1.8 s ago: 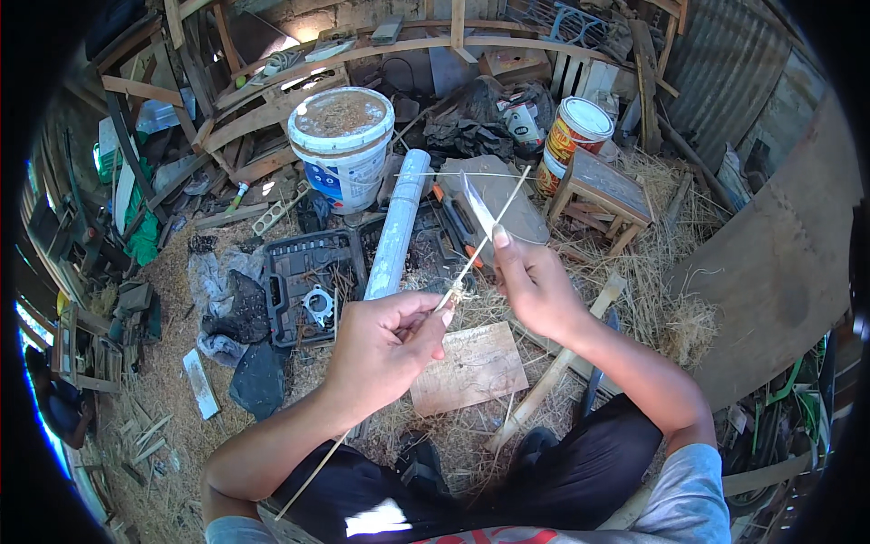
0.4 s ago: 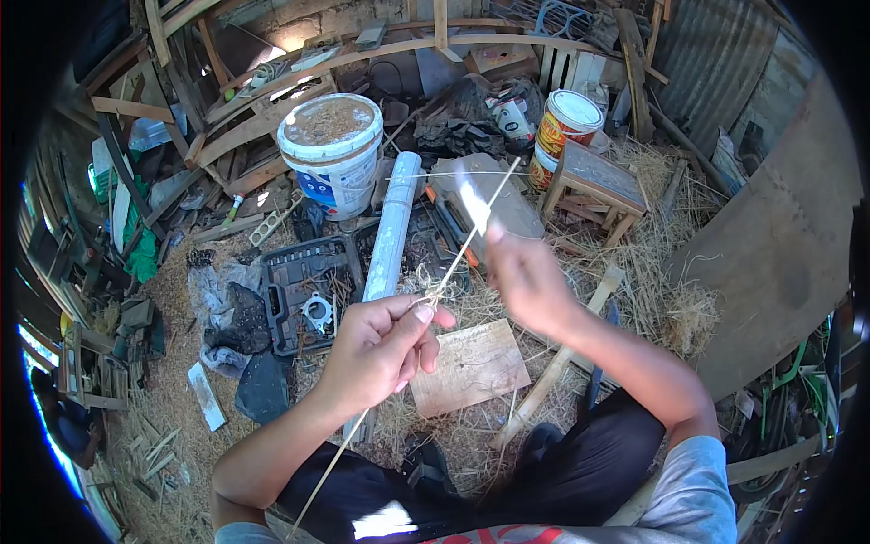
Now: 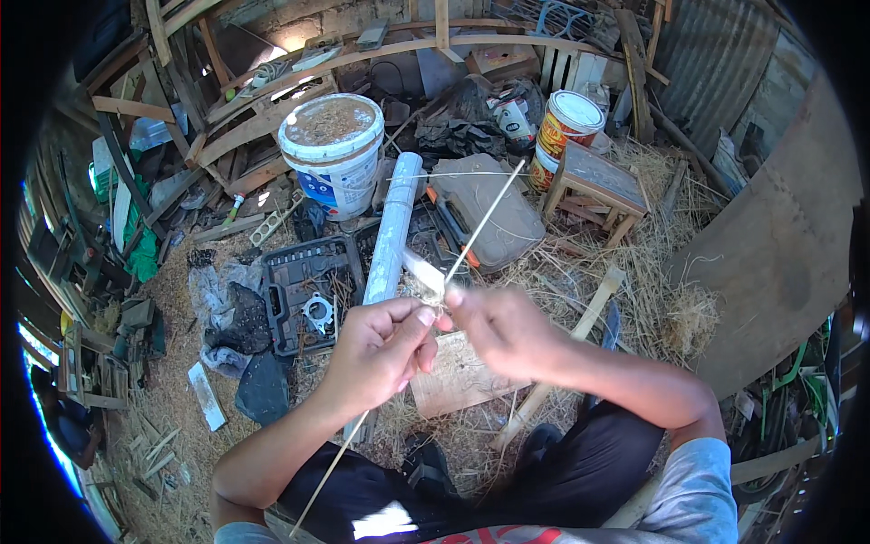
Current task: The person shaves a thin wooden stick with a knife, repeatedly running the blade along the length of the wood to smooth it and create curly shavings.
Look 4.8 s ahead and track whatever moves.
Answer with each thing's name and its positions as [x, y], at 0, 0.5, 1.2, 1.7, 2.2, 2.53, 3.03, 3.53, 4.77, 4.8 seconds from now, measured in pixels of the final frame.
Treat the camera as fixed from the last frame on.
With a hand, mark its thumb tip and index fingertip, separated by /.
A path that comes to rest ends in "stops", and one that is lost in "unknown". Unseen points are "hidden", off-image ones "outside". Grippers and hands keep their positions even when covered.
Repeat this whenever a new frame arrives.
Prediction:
thin wooden stick: [421, 324] [418, 323] [419, 324] [413, 330] [416, 330] [418, 329] [412, 318] [423, 329] [402, 335] [404, 334]
steel knife: [443, 287] [458, 258] [455, 261] [465, 239] [475, 228] [464, 242] [434, 283] [522, 215] [442, 249] [454, 239]
left hand: [425, 305]/[446, 322] [426, 303]/[446, 326] [434, 306]/[447, 323] [432, 318]/[444, 327] [430, 306]/[447, 326] [421, 295]/[441, 327] [421, 293]/[437, 330] [426, 308]/[442, 334] [395, 322]/[426, 259] [396, 325]/[429, 260]
right hand: [461, 277]/[471, 316] [474, 258]/[479, 297] [467, 266]/[476, 301] [472, 257]/[475, 293] [474, 262]/[476, 298] [473, 259]/[480, 292] [456, 280]/[467, 317] [507, 209]/[490, 240] [474, 289]/[434, 244] [482, 276]/[449, 226]

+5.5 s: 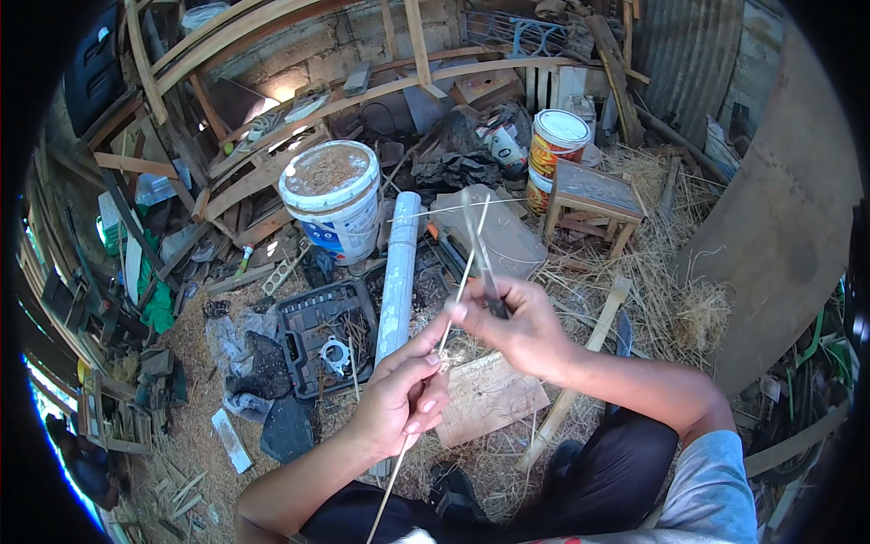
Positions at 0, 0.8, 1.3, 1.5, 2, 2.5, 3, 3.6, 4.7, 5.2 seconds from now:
thin wooden stick: [435, 367] [440, 372] [440, 375] [440, 356] [496, 153] [486, 176] [467, 212] [427, 195] [442, 327] [437, 333]
steel knife: [488, 276] [500, 254] [546, 221] [545, 222] [519, 235] [512, 232] [495, 268] [481, 271] [561, 153] [530, 174]
left hand: [434, 359]/[448, 311] [443, 369]/[459, 336] [436, 360]/[464, 348] [457, 316]/[472, 308] [502, 133]/[507, 121] [480, 86]/[477, 63] [437, 69]/[433, 50] [422, 148]/[430, 128] [461, 272]/[494, 215] [455, 281]/[494, 217]
right hand: [455, 301]/[457, 304] [464, 290]/[474, 300] [519, 210]/[505, 230] [531, 208]/[511, 224] [492, 221]/[478, 235] [489, 236]/[477, 267] [479, 277]/[467, 305] [471, 269]/[449, 298] [566, 211]/[547, 146] [557, 220]/[533, 156]

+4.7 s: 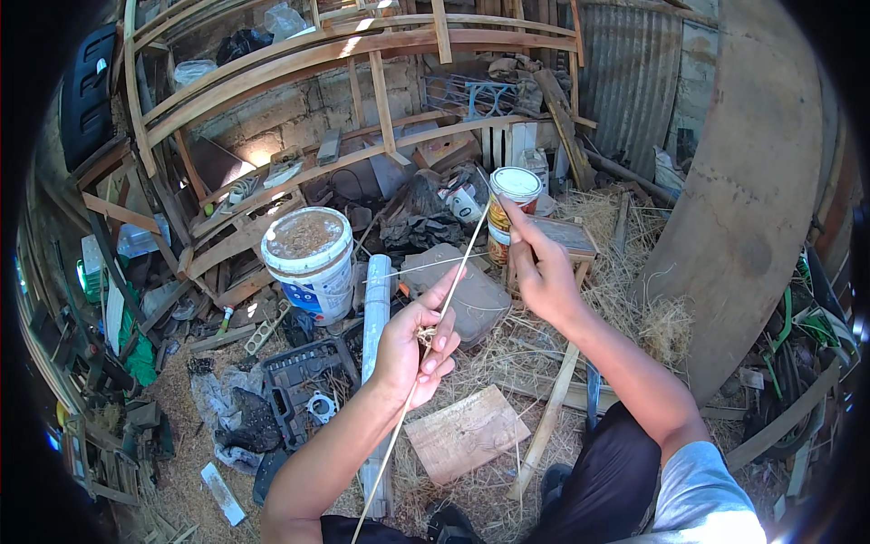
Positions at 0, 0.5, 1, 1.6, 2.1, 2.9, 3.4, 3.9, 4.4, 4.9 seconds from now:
thin wooden stick: [424, 356] [421, 358] [417, 355] [421, 365] [418, 373] [422, 363] [420, 363] [419, 360] [423, 362] [429, 371]
steel knife: [507, 211] [482, 230] [442, 303] [515, 237] [502, 231] [471, 260] [484, 263] [464, 274] [444, 323] [525, 236]
left hand: [436, 310]/[458, 265] [431, 315]/[458, 267] [427, 308]/[447, 262] [437, 318]/[460, 269] [434, 320]/[458, 274] [434, 320]/[457, 271] [432, 317]/[454, 273] [429, 315]/[452, 271] [438, 317]/[458, 274] [443, 328]/[466, 285]
right hand: [515, 256]/[495, 207] [507, 264]/[483, 216] [475, 326]/[438, 287] [518, 256]/[507, 214] [515, 264]/[494, 218] [499, 286]/[474, 247] [496, 295]/[475, 258] [496, 294]/[463, 260] [487, 328]/[453, 292] [528, 248]/[516, 212]

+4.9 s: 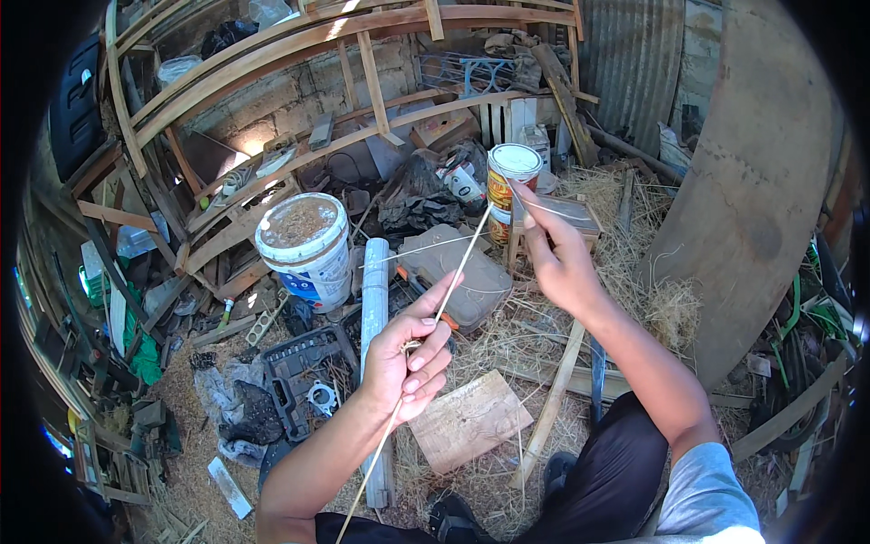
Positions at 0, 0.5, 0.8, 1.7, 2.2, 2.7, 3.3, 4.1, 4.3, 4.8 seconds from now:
thin wooden stick: [415, 367] [403, 365] [408, 370] [415, 372] [408, 366] [416, 373] [435, 375] [417, 379] stops
steel knife: [518, 218] [449, 286] [512, 225] [515, 217] [434, 318] [520, 215] [530, 234] [480, 283] [445, 335] [441, 338]
left hand: [427, 322]/[454, 273] [417, 315]/[441, 265] [422, 323]/[448, 271] [427, 336]/[456, 277] [422, 320]/[445, 273] [431, 330]/[460, 284] [447, 336]/[483, 296] [424, 336]/[450, 285] [414, 340]/[441, 286] [421, 343]/[450, 286]
right hand: [522, 231]/[508, 192] [479, 309]/[444, 272] [515, 242]/[498, 206] [521, 239]/[510, 191] [478, 331]/[431, 297] [513, 230]/[505, 212] [502, 238]/[509, 255] [480, 294]/[470, 281] [458, 333]/[454, 312] [458, 333]/[460, 314]

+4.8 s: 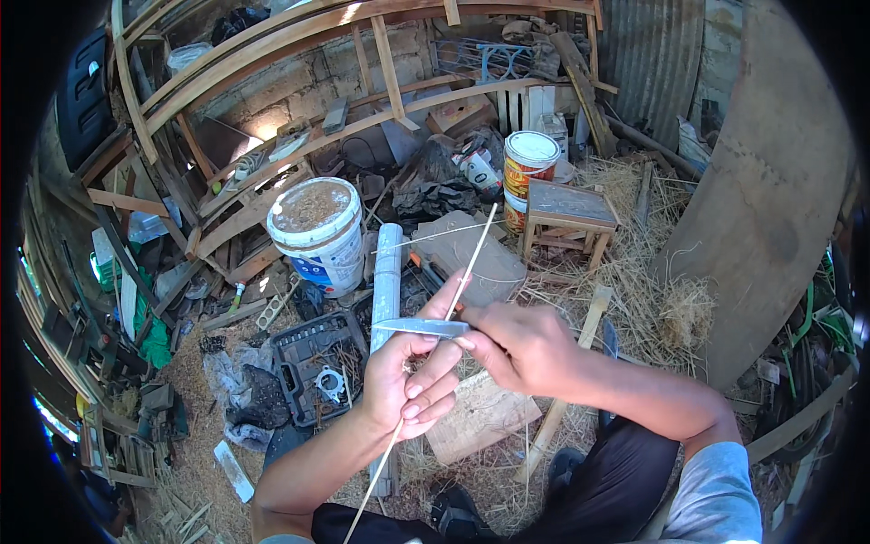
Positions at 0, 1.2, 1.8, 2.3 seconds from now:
steel knife: [451, 329] [454, 322] [476, 277] [495, 245]
right hand: [469, 325]/[472, 304] [475, 319]/[480, 312] [481, 299]/[494, 296] [492, 278]/[500, 280]

